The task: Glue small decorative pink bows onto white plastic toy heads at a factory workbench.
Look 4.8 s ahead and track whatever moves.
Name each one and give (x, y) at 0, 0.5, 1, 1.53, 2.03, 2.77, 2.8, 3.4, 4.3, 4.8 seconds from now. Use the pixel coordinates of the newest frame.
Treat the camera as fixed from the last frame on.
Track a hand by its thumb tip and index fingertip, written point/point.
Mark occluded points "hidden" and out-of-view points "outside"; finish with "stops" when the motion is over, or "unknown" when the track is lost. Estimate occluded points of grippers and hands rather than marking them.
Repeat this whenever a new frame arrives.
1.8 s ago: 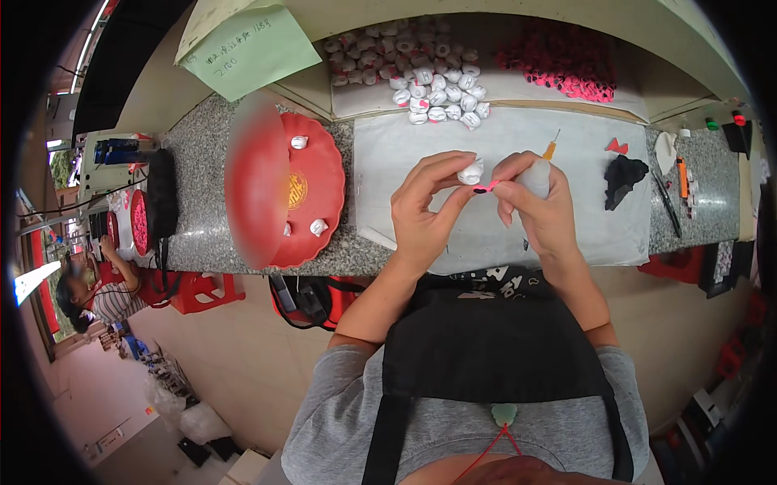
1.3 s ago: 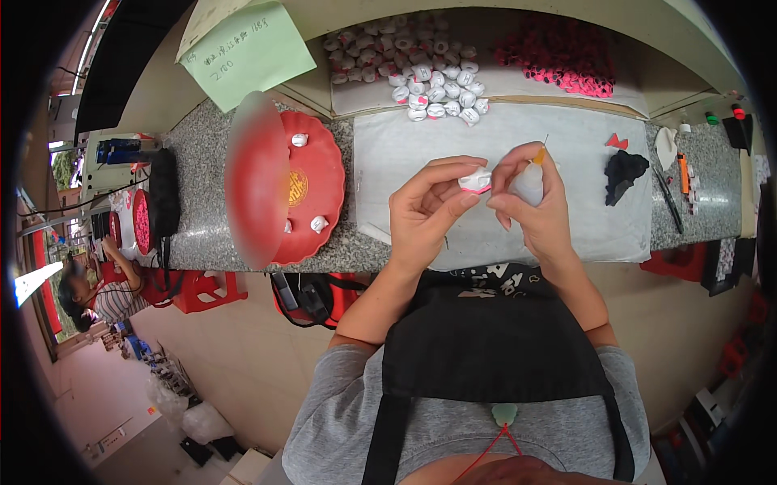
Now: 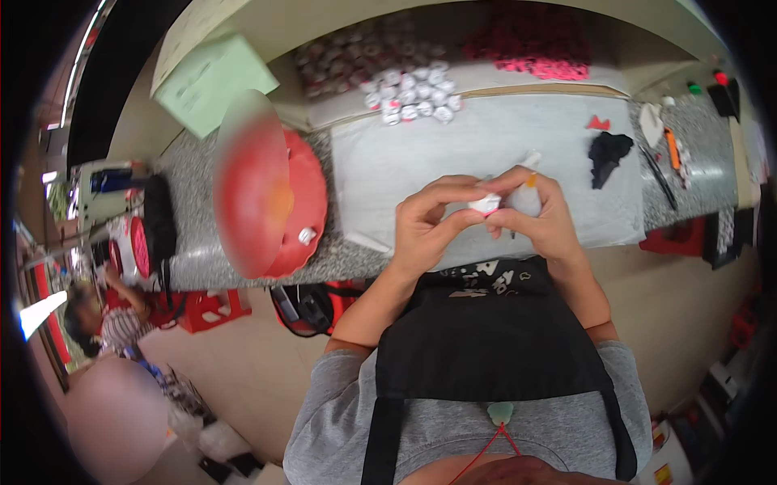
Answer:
glue bottle with orange nozzle: (524, 199) (588, 217) (522, 165) (508, 179) (536, 160) (557, 209) (572, 204) (696, 176) (516, 166) (523, 212)
white toy head: (486, 204) (547, 199) (509, 184) (456, 196) (459, 185) (528, 196) (547, 191) (686, 173) hidden hidden
white toy head: (391, 107) (391, 107) (391, 107) (391, 107) (391, 107) (391, 107) (391, 107) (391, 107) (377, 110) (407, 174)
pink and black bow piece: (489, 215) (549, 210) (514, 194) (488, 194) (462, 194) (523, 204) (544, 199) hidden hidden hidden
white wiping tissue: (531, 160) (531, 160) (502, 179) (465, 203) (505, 126) (461, 158) stops
left hand: (475, 220)/(476, 196) (539, 205)/(545, 185) (500, 189)/(503, 167) (462, 203)/(454, 178) (444, 188)/(452, 168) (512, 205)/(515, 172) (524, 203)/(524, 166) (350, 147)/(340, 129) (387, 121)/(382, 105) (426, 190)/(404, 153)
right hand: (490, 219)/(485, 195) (562, 222)/(560, 192) (512, 175)/(518, 153) (473, 193)/(472, 180) (521, 153)/(521, 143) (536, 204)/(540, 180) (554, 198)/(558, 176) (685, 178)/(688, 170) (518, 177)/(513, 145) (490, 232)/(534, 194)

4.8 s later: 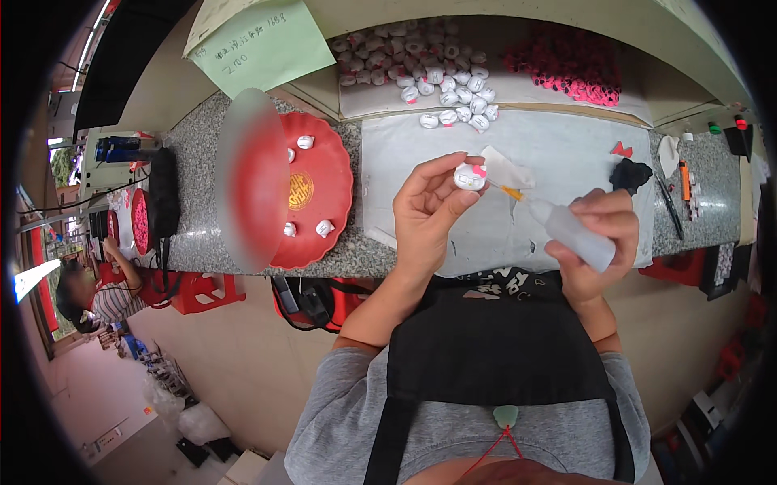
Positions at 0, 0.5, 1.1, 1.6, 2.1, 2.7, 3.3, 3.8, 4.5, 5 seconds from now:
glue bottle with orange nozzle: (575, 234) (558, 250) (559, 255) (553, 257) (580, 217) (559, 80) (545, 176) (557, 192) (547, 191) (543, 210)
white toy head: (470, 177) (477, 181) (481, 186) (482, 189) (465, 174) (448, 171) (510, 183) (492, 181) (500, 192) (507, 212)
pink and black bow piece: hidden hidden hidden hidden hidden hidden (513, 164) (507, 201) (502, 201) (506, 221)
left hand: (477, 196)/(461, 154) (484, 202)/(468, 158) (483, 205)/(471, 163) (489, 208)/(479, 174) (468, 193)/(455, 159) (451, 186)/(433, 155) (509, 201)/(499, 165) (491, 197)/(481, 165) (494, 205)/(492, 180) (498, 226)/(499, 200)
right hand: (540, 248)/(589, 219) (525, 264)/(568, 240) (525, 264)/(568, 246) (521, 266)/(561, 244) (554, 221)/(584, 202) (553, 86)/(564, 77) (515, 173)/(517, 165) (523, 203)/(529, 195) (514, 200)/(520, 192) (508, 224)/(504, 197)

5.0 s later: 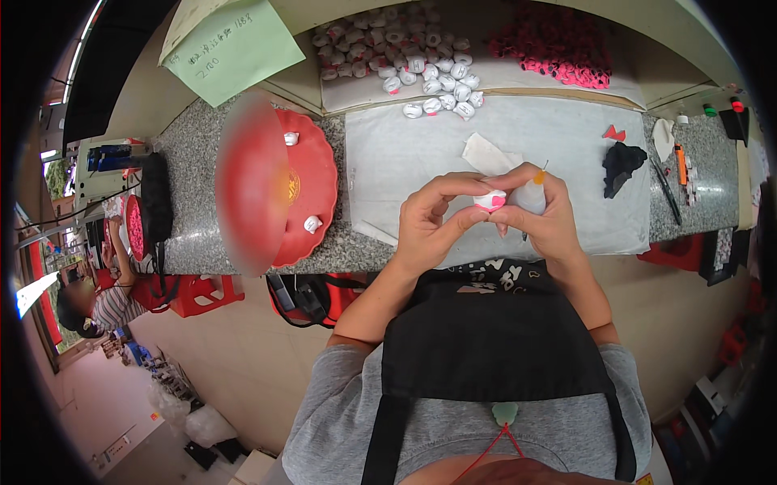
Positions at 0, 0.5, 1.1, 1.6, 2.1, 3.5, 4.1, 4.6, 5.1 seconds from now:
glue bottle with orange nozzle: (529, 196) (534, 201) (533, 203) (495, 198) (527, 174) (558, 250) (560, 251) (556, 250) (562, 225)
white toy head: (489, 200) (494, 201) (489, 204) (439, 201) hidden hidden hidden hidden hidden
white toy head: (412, 110) (412, 110) (412, 110) (412, 110) (412, 112) (474, 177) (478, 179) (479, 181) (461, 174)
left hand: (483, 215)/(482, 189) (484, 216)/(484, 189) (485, 220)/(481, 190) (434, 210)/(426, 190) (411, 121)/(416, 105) (474, 196)/(461, 156) (478, 198)/(465, 159) (481, 202)/(474, 166) (464, 191)/(456, 158)
right hand: (492, 213)/(488, 185) (497, 216)/(493, 187) (500, 215)/(491, 188) (475, 216)/(460, 188) (526, 193)/(524, 166) (518, 262)/(570, 238) (519, 263)/(571, 242) (517, 260)/(566, 240) (540, 232)/(579, 211)

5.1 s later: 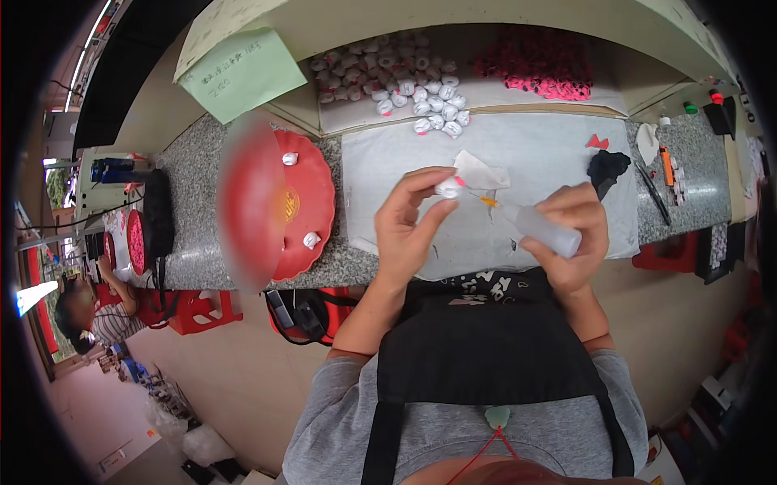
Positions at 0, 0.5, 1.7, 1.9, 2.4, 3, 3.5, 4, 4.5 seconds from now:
glue bottle with orange nozzle: (544, 229) (557, 117) (526, 195) (526, 194) (512, 209) (516, 207) (482, 171) (498, 192) (502, 195)
white toy head: (449, 187) (394, 176) (459, 184) (468, 188) (471, 202) (467, 201) (419, 187) (439, 194) (453, 193)
pink and black bow piece: hidden hidden (467, 201) (471, 199) (474, 213) (449, 201) (430, 192) (449, 199) hidden
white wiping tissue: (482, 171) (482, 171) (482, 171) (482, 171) (482, 171) (482, 171) (464, 172) (458, 203) (465, 179)
left hand: (453, 203)/(444, 173) (397, 191)/(378, 165) (458, 201)/(453, 170) (463, 206)/(461, 177) (463, 217)/(463, 191) (462, 216)/(463, 189) (419, 196)/(417, 173) (438, 205)/(431, 183) (451, 207)/(447, 182)
right hand: (524, 237)/(559, 215) (553, 122)/(550, 102) (485, 203)/(491, 195) (486, 202)/(493, 194) (475, 219)/(472, 189) (476, 220)/(468, 189) (475, 179)/(474, 162) (463, 190)/(464, 183) (466, 206)/(457, 182)

